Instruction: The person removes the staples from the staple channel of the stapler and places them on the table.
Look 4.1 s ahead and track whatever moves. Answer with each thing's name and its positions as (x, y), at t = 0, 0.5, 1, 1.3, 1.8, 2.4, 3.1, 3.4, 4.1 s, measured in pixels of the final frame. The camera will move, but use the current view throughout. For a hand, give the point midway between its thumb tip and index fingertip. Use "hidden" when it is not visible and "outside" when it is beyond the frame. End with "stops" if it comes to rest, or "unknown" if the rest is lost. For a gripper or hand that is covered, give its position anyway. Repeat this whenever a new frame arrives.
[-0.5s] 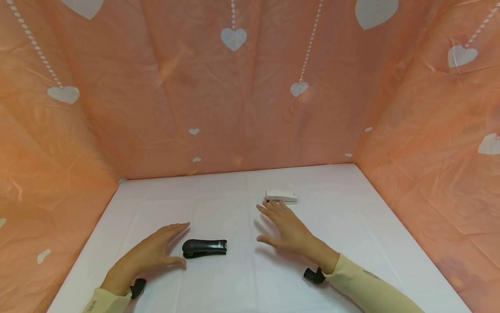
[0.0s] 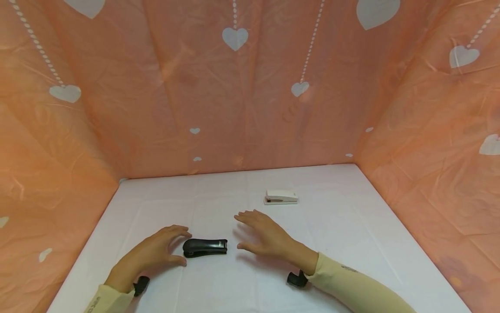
right hand: (234, 233) (215, 241) (201, 246) (197, 249) (192, 250) (193, 251) (194, 249) (194, 249) (200, 240)

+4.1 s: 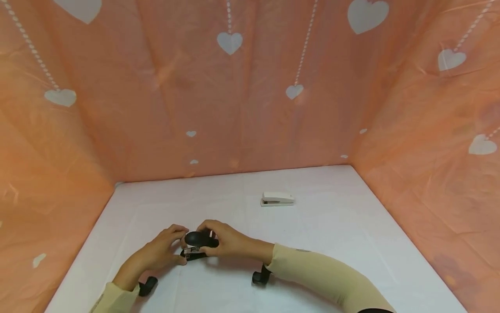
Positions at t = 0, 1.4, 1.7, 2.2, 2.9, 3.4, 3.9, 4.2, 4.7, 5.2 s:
black stapler: (201, 246) (215, 248) (217, 247) (219, 247) (219, 247) (214, 248) (211, 250) (210, 251) stops
right hand: (196, 243) (226, 237) (231, 238) (239, 240) (227, 238) (210, 244) (195, 255) (192, 256) stops

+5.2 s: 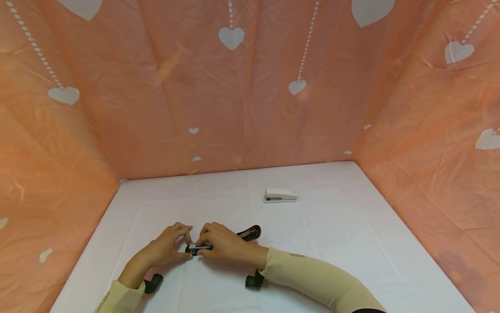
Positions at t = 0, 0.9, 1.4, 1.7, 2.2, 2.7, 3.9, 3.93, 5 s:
black stapler: (210, 247) (223, 242) stops
short staple strip: hidden hidden hidden hidden hidden (198, 244) hidden hidden (213, 267)
right hand: (194, 251) (190, 249) (190, 249) (190, 246) (189, 247) (192, 245) (205, 265) (206, 265) (212, 268)

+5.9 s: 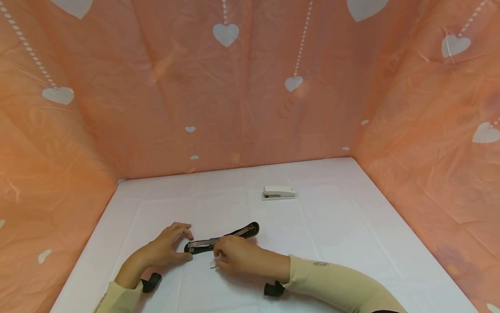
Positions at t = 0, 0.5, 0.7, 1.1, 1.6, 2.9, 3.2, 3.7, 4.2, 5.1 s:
left hand: (189, 251) (195, 229) (201, 220) (216, 209) (233, 198) (260, 196) stops
right hand: (214, 261) (227, 236) (237, 223) (253, 206) (268, 192) (267, 189) (267, 191) (268, 192) (268, 192) (271, 188)

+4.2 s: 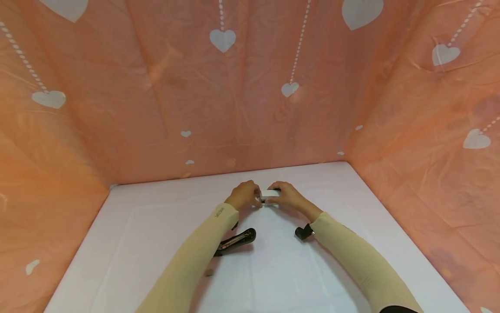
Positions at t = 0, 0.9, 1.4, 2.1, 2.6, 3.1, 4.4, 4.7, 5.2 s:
white stapler: (272, 197) (274, 194) (277, 193) (281, 194) (283, 195) (285, 195) (290, 194) stops
right hand: (264, 197) (267, 192) (271, 188) (280, 185) (284, 185) (289, 184) (303, 189) (303, 185) (297, 182)

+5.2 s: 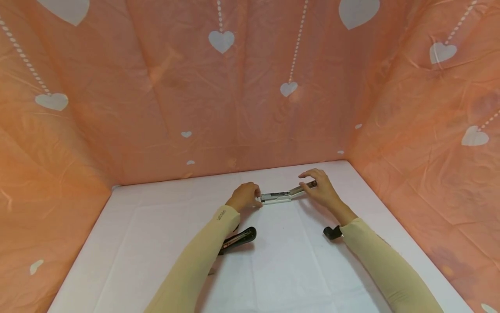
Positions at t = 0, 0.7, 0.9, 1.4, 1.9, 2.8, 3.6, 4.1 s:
right hand: (297, 181) (277, 191) (273, 195) (269, 199) (269, 198) (267, 193) (265, 191) (269, 195)

